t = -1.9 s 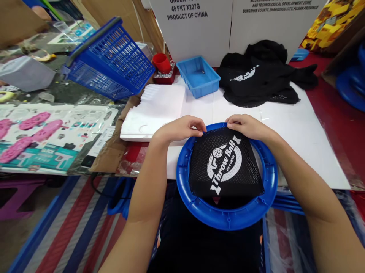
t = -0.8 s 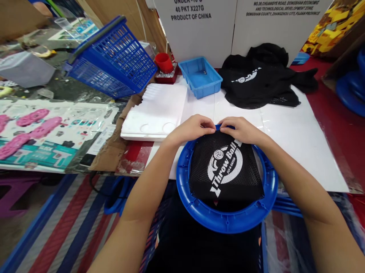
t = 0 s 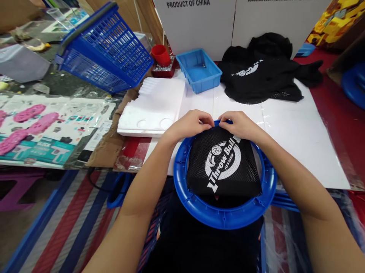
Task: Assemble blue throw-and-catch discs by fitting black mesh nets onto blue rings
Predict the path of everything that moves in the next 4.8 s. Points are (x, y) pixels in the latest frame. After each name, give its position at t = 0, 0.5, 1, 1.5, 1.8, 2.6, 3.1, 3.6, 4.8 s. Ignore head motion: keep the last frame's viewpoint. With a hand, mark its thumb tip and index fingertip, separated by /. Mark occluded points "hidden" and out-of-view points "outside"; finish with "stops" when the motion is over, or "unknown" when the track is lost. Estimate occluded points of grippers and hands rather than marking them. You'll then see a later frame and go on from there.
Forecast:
blue ring with black Throw Ball mesh net: (225, 174) (225, 174) (225, 174) (232, 160) (232, 167) (232, 165) (231, 166) (232, 168) (227, 172)
left hand: (211, 128)/(214, 128) (210, 127)/(216, 131) (220, 130)/(222, 128) (206, 130)/(203, 128) (219, 129)/(215, 129) (223, 119)/(222, 116) (223, 120)/(223, 119) (222, 122)/(223, 121) (224, 123)/(228, 123)
right hand: (221, 124)/(219, 128) (222, 124)/(219, 128) (233, 131)/(234, 128) (240, 130)/(245, 128) (235, 126)/(233, 128) (236, 120)/(236, 121) (238, 116)/(236, 122) (240, 120)/(237, 126) (232, 122)/(228, 128)

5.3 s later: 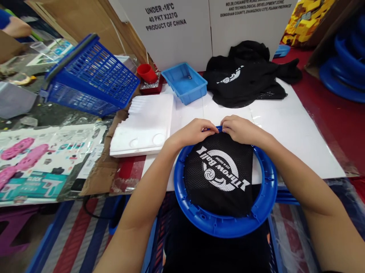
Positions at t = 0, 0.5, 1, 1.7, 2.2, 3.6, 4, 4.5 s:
blue ring with black Throw Ball mesh net: (226, 180) (226, 180) (224, 159) (226, 163) stops
left hand: (213, 132)/(220, 135) (220, 135)/(222, 135) (204, 130)/(207, 123) (211, 122)/(213, 124) (213, 121)/(215, 123) (210, 120)/(213, 121) (210, 121)/(213, 122) (213, 120)/(214, 120)
right hand: (224, 128)/(222, 134) (225, 128)/(223, 132) (229, 133)/(228, 129) (220, 120)/(220, 124) (219, 119)/(219, 122) (221, 119)/(221, 122) stops

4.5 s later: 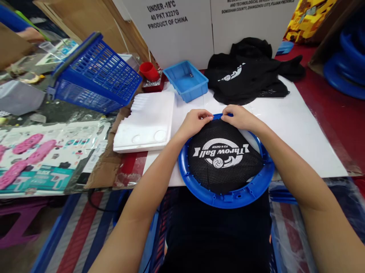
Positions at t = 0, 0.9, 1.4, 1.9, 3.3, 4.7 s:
left hand: (213, 117)/(214, 118) (212, 121)/(212, 122) (209, 121)/(213, 121) (208, 120)/(214, 121) (208, 124)/(211, 126) (212, 131)/(211, 130)
right hand: (222, 117)/(223, 120) (222, 117)/(223, 120) (222, 117)/(223, 120) (222, 117)/(223, 120) (228, 142)/(230, 139) (246, 126)/(247, 125)

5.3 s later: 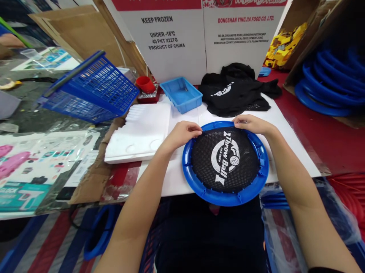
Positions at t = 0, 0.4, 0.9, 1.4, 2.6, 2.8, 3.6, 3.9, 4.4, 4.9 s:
blue ring with black Throw Ball mesh net: (225, 162) (225, 163) (225, 163) (224, 163) (219, 160) (218, 160) (219, 170) (219, 169) (221, 175) (222, 178)
left hand: (202, 133)/(202, 134) (201, 133)/(203, 133) (199, 134)/(203, 132) (197, 133)/(203, 136) (204, 124)/(206, 126) (205, 123)/(207, 125) (203, 131)/(206, 130) (205, 130)/(209, 131) (213, 139)/(212, 138) (211, 133)/(211, 135)
right hand: (235, 126)/(235, 127) (234, 126)/(235, 127) (233, 126)/(235, 127) (234, 127)/(234, 128) (225, 123)/(226, 126) (225, 123)/(226, 126) (227, 130)/(228, 133) (227, 128)/(224, 132) (218, 138)/(214, 140) (218, 132)/(218, 135)

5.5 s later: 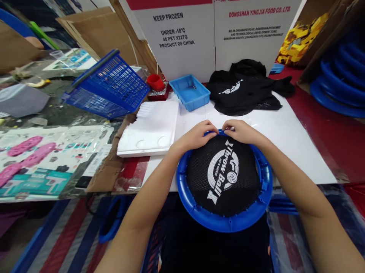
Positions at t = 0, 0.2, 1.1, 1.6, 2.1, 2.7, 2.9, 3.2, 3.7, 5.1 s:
blue ring with black Throw Ball mesh net: (225, 180) (224, 180) (236, 179) (234, 176) (228, 173) (229, 172) (229, 172) (231, 173) (230, 173) (234, 177)
left hand: (216, 135)/(220, 135) (219, 139)/(220, 137) (221, 150)/(219, 146) (215, 140)/(213, 141) (214, 132)/(213, 134) (212, 130)/(212, 132) (212, 130)/(213, 132) (216, 131)/(217, 131) (220, 128)/(221, 130) (223, 132)/(225, 132)
right hand: (225, 131)/(223, 133) (232, 126)/(232, 128) (237, 145)/(239, 143) (235, 131)/(237, 133) (233, 128)/(236, 132) (233, 128)/(235, 131) (234, 129)/(235, 131) (233, 129)/(230, 130) (227, 128)/(227, 130) (227, 125)/(228, 129)

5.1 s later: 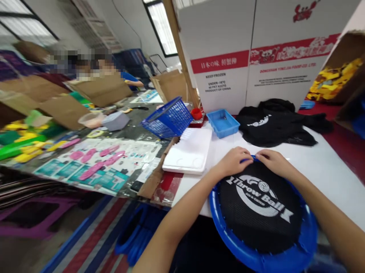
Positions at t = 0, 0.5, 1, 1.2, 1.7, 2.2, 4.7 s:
blue ring with black Throw Ball mesh net: (261, 212) (260, 206) (243, 190) (243, 191) (247, 197) (247, 196) (250, 196)
plain blue plastic ring: hidden hidden hidden hidden outside outside (255, 191)
left hand: (250, 161)/(252, 161) (252, 166)/(254, 162) (254, 183)/(264, 166) (255, 183)/(264, 165) (258, 186)/(265, 166) (259, 186)/(264, 165) outside
right hand: (255, 155)/(255, 158) (254, 162)/(251, 163) (266, 148)/(263, 144) (334, 123)/(328, 114) outside outside unknown

